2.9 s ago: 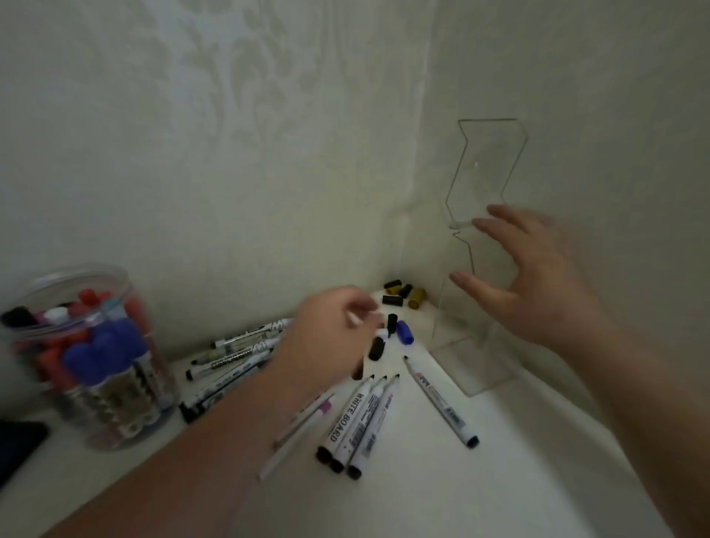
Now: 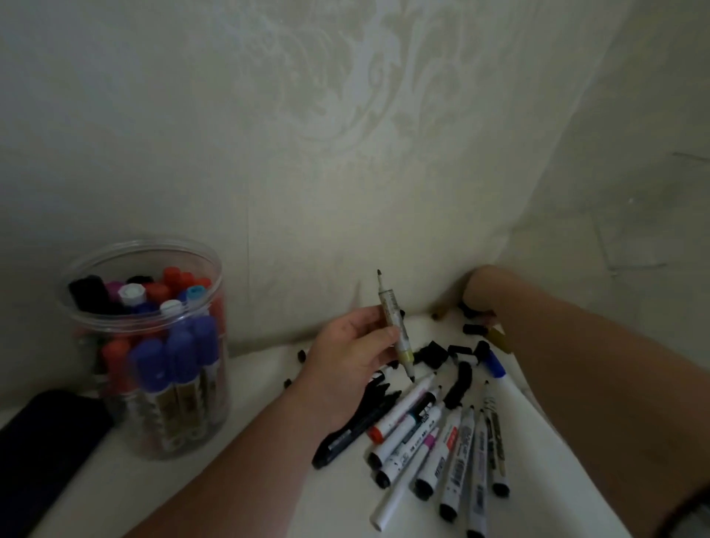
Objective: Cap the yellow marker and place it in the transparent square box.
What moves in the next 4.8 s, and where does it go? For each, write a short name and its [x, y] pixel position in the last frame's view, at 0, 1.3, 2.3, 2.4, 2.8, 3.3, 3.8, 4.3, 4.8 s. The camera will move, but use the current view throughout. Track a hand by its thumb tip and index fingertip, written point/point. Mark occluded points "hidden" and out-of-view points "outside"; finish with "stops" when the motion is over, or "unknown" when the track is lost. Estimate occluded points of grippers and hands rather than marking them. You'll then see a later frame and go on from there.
yellow double-ended marker: [395, 325] [397, 330] [409, 335] [417, 338] [454, 375] [427, 347] [446, 355] [421, 335] [441, 353]
large yellow cap: [498, 339] hidden [482, 318] [507, 358] [480, 387] [493, 388] [487, 389] [474, 396] [472, 395]
small yellow cap: [440, 313] [440, 337] [471, 294] [489, 332] [472, 364] [472, 376] [473, 389] [473, 404] [470, 405]
left hand: [396, 332]/[411, 320] [400, 339]/[406, 321] [419, 348]/[417, 329] [422, 349]/[424, 331] [472, 392]/[468, 355] [432, 352]/[429, 336] [458, 372]/[450, 346] [421, 342]/[421, 315] [452, 364]/[453, 343]
right hand: [465, 300]/[466, 295] [471, 317]/[442, 318] [483, 308]/[489, 311] [518, 335]/[525, 344] [496, 380]/[487, 364] [505, 382]/[475, 372] [509, 376]/[493, 375] [479, 411]/[469, 388] [474, 410]/[459, 380]

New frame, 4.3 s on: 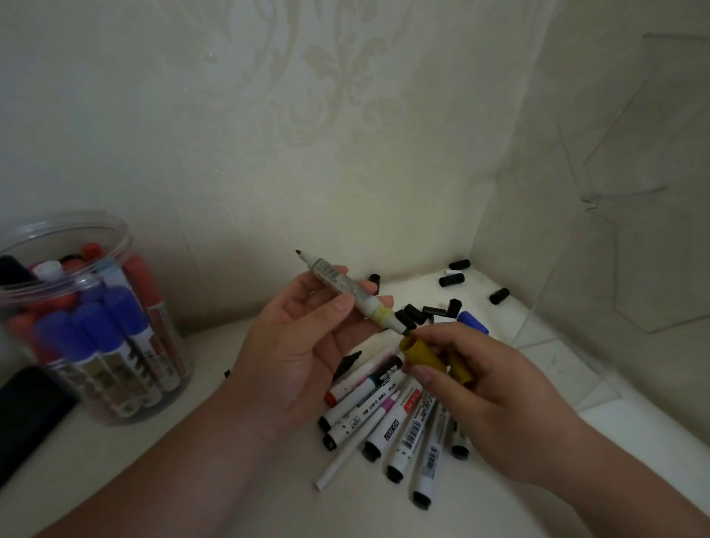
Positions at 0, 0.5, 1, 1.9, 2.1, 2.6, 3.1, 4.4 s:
yellow double-ended marker: [352, 293] [368, 310] [363, 318] [400, 342] [400, 353] [399, 361] [398, 364] [372, 304]
large yellow cap: [424, 356] [421, 354] [426, 354] hidden hidden hidden [349, 373] [404, 362]
small yellow cap: [459, 367] [457, 369] [466, 370] [518, 310] [481, 321] [456, 347] [446, 356] hidden
left hand: [349, 300]/[354, 272] [379, 321]/[383, 298] [376, 312]/[406, 315] [398, 348]/[423, 347] [408, 361]/[431, 328] [415, 378]/[412, 351] [415, 380]/[402, 351] [382, 325]/[396, 318]
right hand: [414, 369]/[402, 346] [408, 369]/[389, 338] [410, 357]/[391, 339] [488, 312]/[480, 315] [477, 331]/[454, 316] [450, 349]/[440, 341] [441, 326]/[441, 379] [404, 362]/[417, 387]

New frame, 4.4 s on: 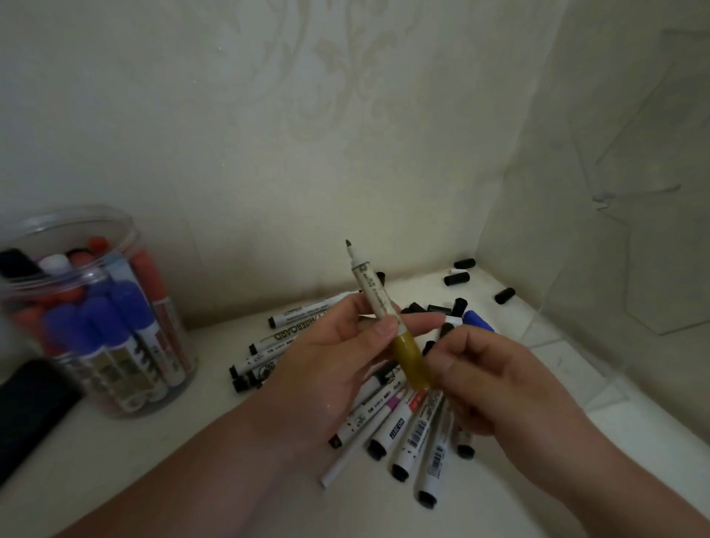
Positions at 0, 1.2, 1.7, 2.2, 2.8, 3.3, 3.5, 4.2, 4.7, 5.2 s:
yellow double-ended marker: [379, 302] [351, 306] [350, 307] [348, 302] [406, 369] [402, 375] [404, 375] [343, 294] [374, 304] [376, 307]
large yellow cap: [412, 361] [416, 374] [440, 379] [490, 338] [479, 352] [458, 364] [460, 366] [293, 247] [309, 271] [312, 272]
small yellow cap: hidden hidden hidden hidden [519, 370] [504, 382] [506, 383] [465, 343] [451, 340] [454, 344]
left hand: [390, 323]/[404, 316] [361, 280]/[386, 303] [344, 275]/[373, 295] [368, 294]/[387, 293] [440, 378]/[445, 338] [440, 380]/[433, 366] [444, 380]/[437, 366] [325, 259]/[358, 259] [367, 291]/[389, 283] [370, 294]/[390, 289]
right hand: [413, 361]/[425, 386] [395, 373]/[403, 409] [410, 370]/[436, 417] [476, 339]/[478, 337] [470, 365]/[462, 336] [441, 385]/[437, 355] [440, 384]/[440, 359] [448, 361]/[442, 336] [453, 352]/[438, 328] [450, 351]/[441, 333]

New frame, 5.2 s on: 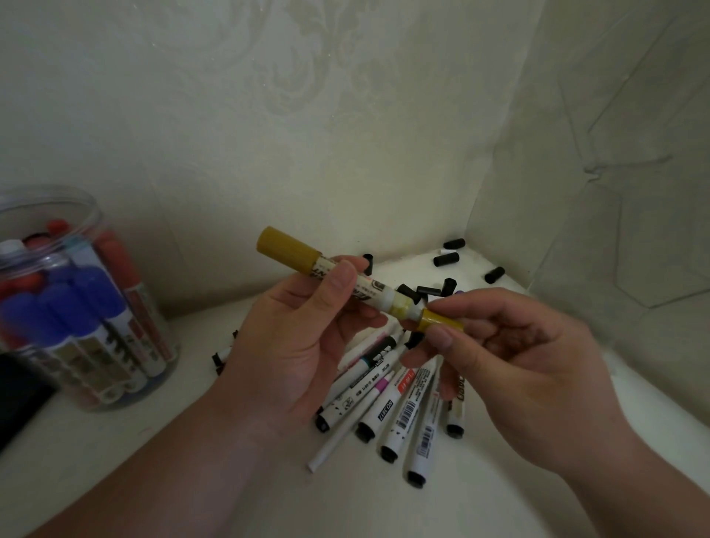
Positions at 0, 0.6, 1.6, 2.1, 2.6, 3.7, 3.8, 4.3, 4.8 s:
yellow double-ended marker: [358, 286] [316, 261] [400, 351] [357, 314] [323, 284] [364, 294] [343, 288] [369, 300] [373, 322]
large yellow cap: [288, 251] [250, 239] [433, 340] [438, 334] [469, 311] [417, 336] [373, 344] hidden hidden
small yellow cap: [440, 323] [476, 311] hidden hidden hidden [463, 348] [466, 340] [478, 303] [458, 299]
left hand: [352, 273]/[373, 267] [292, 239]/[327, 242] [442, 349]/[455, 330] [438, 356]/[420, 330] [314, 247]/[340, 245] [354, 270]/[380, 275] [340, 259]/[369, 262] [361, 297]/[373, 329] [394, 331]/[402, 301]
right hand: [436, 329]/[427, 311] [477, 339]/[492, 304] [417, 352]/[410, 307] [403, 336]/[426, 354] [448, 328]/[448, 310] [390, 351]/[403, 327] [417, 313]/[431, 311] [479, 337]/[460, 287] [473, 301]/[455, 291]

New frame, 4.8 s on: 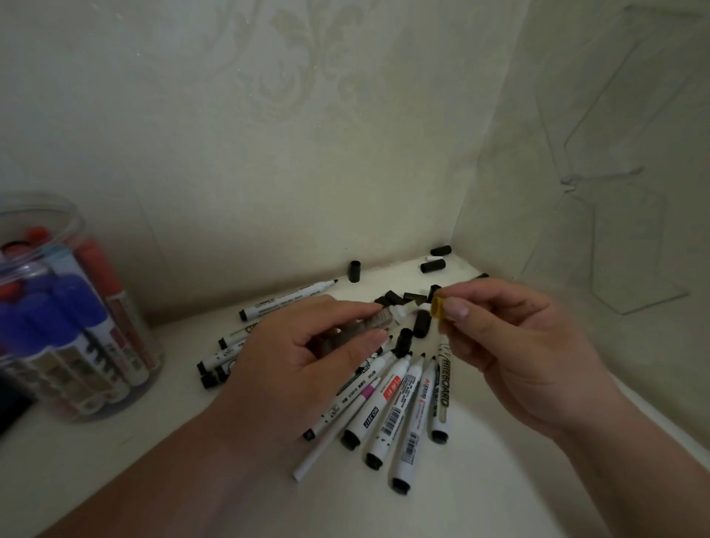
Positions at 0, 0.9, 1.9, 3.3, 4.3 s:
yellow double-ended marker: [357, 329] [366, 360] [362, 357] [414, 397] [400, 332]
small yellow cap: [439, 307] [415, 353] [415, 347] [446, 399] [443, 287]
left hand: [378, 338]/[386, 309] [401, 358]/[407, 332] [402, 356]/[408, 331] [435, 397]/[448, 373] [361, 293]/[377, 312]
right hand: [453, 309]/[438, 299] [412, 361]/[398, 351] [423, 364]/[414, 350] [411, 316]/[362, 339] [419, 295]/[409, 288]

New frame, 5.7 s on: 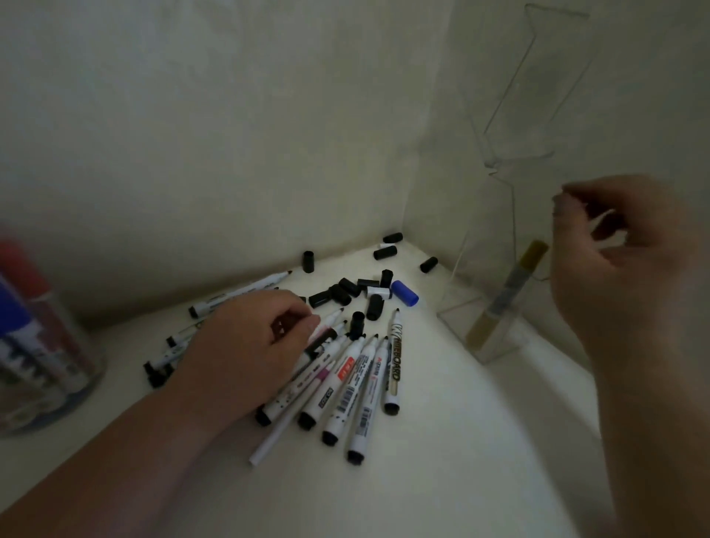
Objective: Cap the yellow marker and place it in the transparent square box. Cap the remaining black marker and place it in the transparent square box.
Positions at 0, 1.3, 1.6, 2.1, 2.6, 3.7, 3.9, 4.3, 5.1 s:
white marker with red end: [323, 327] [298, 324] [294, 314] [262, 343] [262, 343] [262, 343] [262, 343] hidden hidden
bunch of white markers with black tips: [222, 307] [222, 307] [222, 307] [222, 307] [218, 298] [237, 268] [218, 261] [260, 285] [286, 292]
left hand: [314, 313]/[316, 322] [306, 322]/[316, 287] [302, 320]/[295, 253] [289, 337]/[291, 286] [190, 298]/[203, 283] [248, 278]/[240, 287] [247, 242]/[261, 243] [295, 276]/[317, 258] [317, 294]/[334, 258]
right hand: [571, 199]/[559, 198] [362, 340]/[372, 341] [364, 342]/[373, 346] [334, 366]/[317, 360] [342, 359]/[322, 355] [344, 353]/[323, 347] [342, 355]/[323, 348] [311, 341]/[311, 354] [305, 333]/[323, 334]

